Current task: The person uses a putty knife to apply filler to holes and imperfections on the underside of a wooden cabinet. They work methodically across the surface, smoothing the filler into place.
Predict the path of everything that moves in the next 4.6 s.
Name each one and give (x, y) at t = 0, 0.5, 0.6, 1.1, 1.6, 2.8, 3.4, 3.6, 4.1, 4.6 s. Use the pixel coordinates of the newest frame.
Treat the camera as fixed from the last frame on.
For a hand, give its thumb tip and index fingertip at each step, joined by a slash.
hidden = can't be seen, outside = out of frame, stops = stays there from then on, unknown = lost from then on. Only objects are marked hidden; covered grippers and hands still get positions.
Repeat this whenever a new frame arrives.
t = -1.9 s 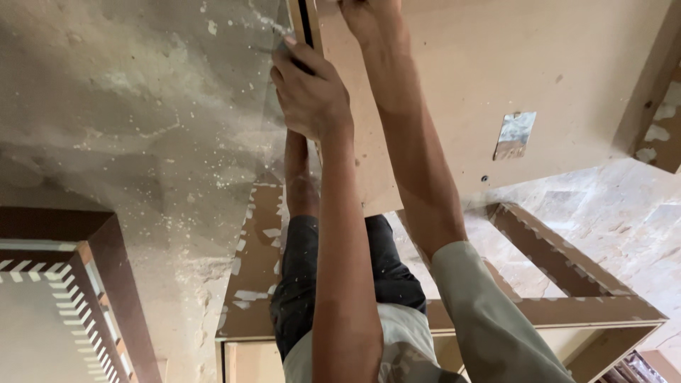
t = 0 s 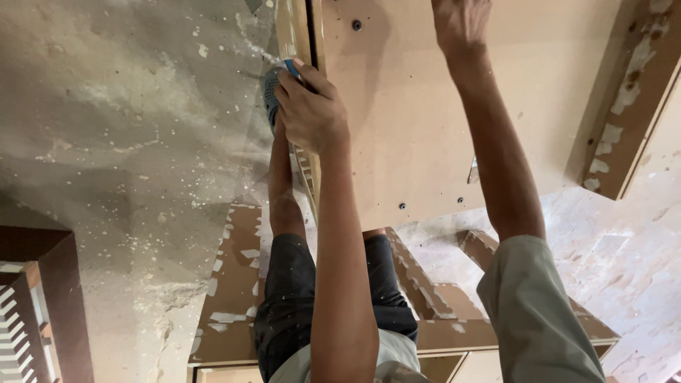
dark putty knife: hidden (406, 16) (403, 14) (416, 21) (434, 42) (475, 153) (490, 158) (485, 161) (503, 163) (491, 138)
left hand: (299, 60)/(287, 72) (303, 61)/(289, 72) (302, 62)/(291, 75) (298, 61)/(294, 77) (288, 59)/(283, 69) (455, 206)/(467, 173) (443, 212)/(449, 183) (460, 210)/(471, 179) (464, 198)/(478, 164) (470, 198)/(488, 162)

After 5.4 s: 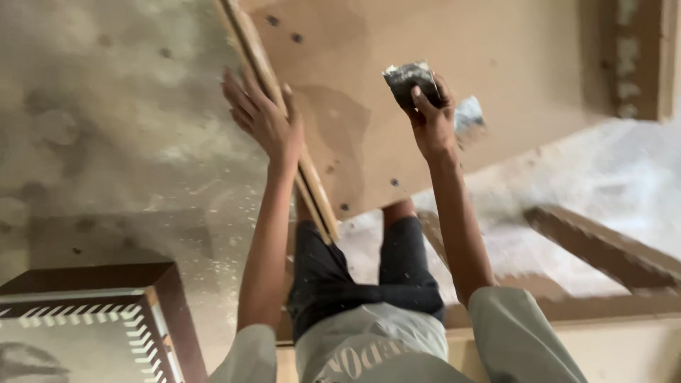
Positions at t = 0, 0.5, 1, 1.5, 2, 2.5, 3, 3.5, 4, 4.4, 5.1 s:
dark putty knife: (412, 85) (281, 31) (273, 25) (280, 22) (276, 30) (277, 26) (284, 43) (285, 27) (338, 141) (383, 157) (433, 187)
left hand: (288, 76)/(239, 58) (246, 29)/(249, 44) (251, 33)/(256, 52) (251, 37)/(256, 55) (250, 35)/(251, 50) (251, 38)/(254, 55) (252, 39)/(258, 59) (253, 43)/(259, 59) (252, 48)/(258, 65) (242, 49)/(248, 66) (229, 38)/(244, 65)
right hand: (414, 87)/(416, 72) (279, 15)/(276, 10) (273, 2)/outside (279, 6)/outside (271, 8)/(253, 8) (279, 9)/(272, 5) (284, 28)/(267, 25) (286, 24)/(281, 22) (336, 143)/(338, 131) (380, 157)/(380, 148) (439, 187)/(432, 181)

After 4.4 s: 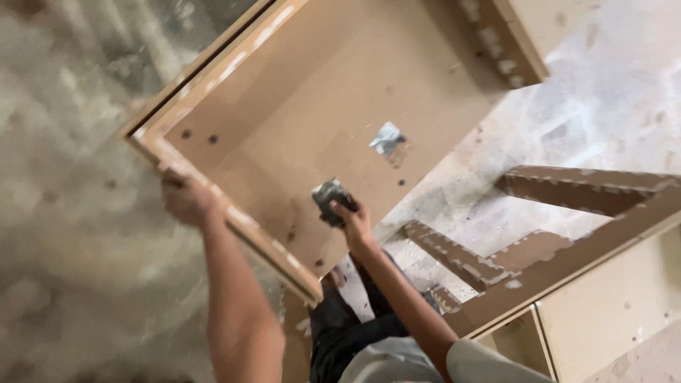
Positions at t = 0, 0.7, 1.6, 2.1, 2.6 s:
dark putty knife: (334, 201) (390, 208) (490, 101) (482, 108) (485, 117)
left hand: (165, 166)/(178, 176) (148, 162)/(174, 176) (127, 186)/(147, 201) (122, 189)/(140, 196) (123, 198)/(133, 201)
right hand: (331, 203)/(329, 194) (395, 206)/(388, 202) (503, 91)/(498, 88) (491, 102)/(489, 98) (493, 117)/(490, 113)

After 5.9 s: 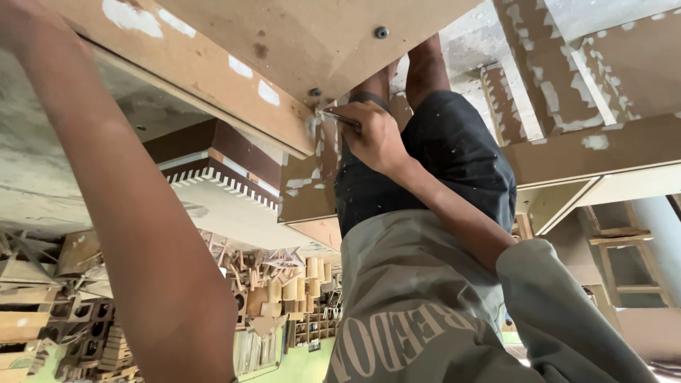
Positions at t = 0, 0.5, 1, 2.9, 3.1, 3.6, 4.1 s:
dark putty knife: (340, 117) (333, 133) (322, 110) (327, 117) (327, 130) (392, 84) outside
right hand: (345, 128)/(335, 114) (341, 137)/(327, 124) (329, 121)/(321, 107) (335, 129)/(324, 117) (331, 143)/(315, 128) (388, 93)/(389, 74) (480, 13)/outside

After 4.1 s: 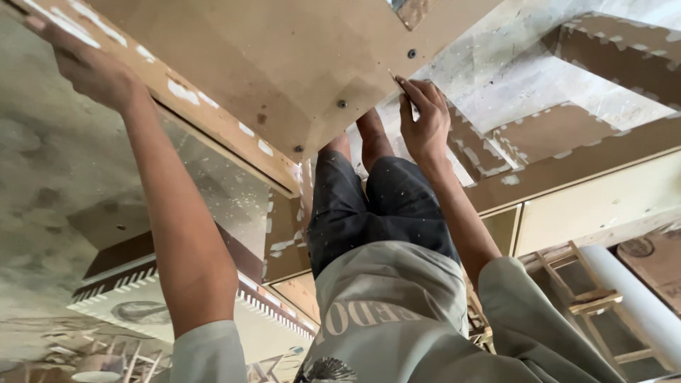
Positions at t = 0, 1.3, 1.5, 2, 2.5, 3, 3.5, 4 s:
dark putty knife: (403, 88) (423, 82) (417, 106) (416, 90) (404, 109) (408, 90) (434, 129) hidden
rusty metal scraper with filler: (410, 10) (410, 10) (410, 10) (410, 10) (410, 10) (410, 10) (410, 10) (384, 8)
left hand: (35, 19)/(49, 7) (67, 49)/(82, 42) (59, 48)/(81, 39) (61, 43)/(83, 27) unknown
right hand: (404, 99)/(404, 82) (429, 100)/(431, 65) (428, 115)/(426, 84) (426, 105)/(422, 66) (416, 116)/(414, 88) (417, 105)/(410, 80) (430, 133)/(431, 119) (421, 38)/(425, 22)

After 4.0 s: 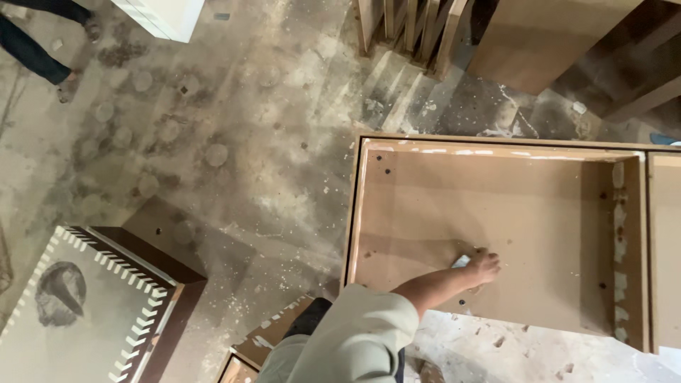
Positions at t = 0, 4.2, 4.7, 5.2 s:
dark putty knife: hidden (410, 327) (392, 304) (398, 303)
right hand: (466, 313)/(472, 309) (414, 341)/(417, 316) (392, 313)/(400, 293) (391, 318)/(404, 297)

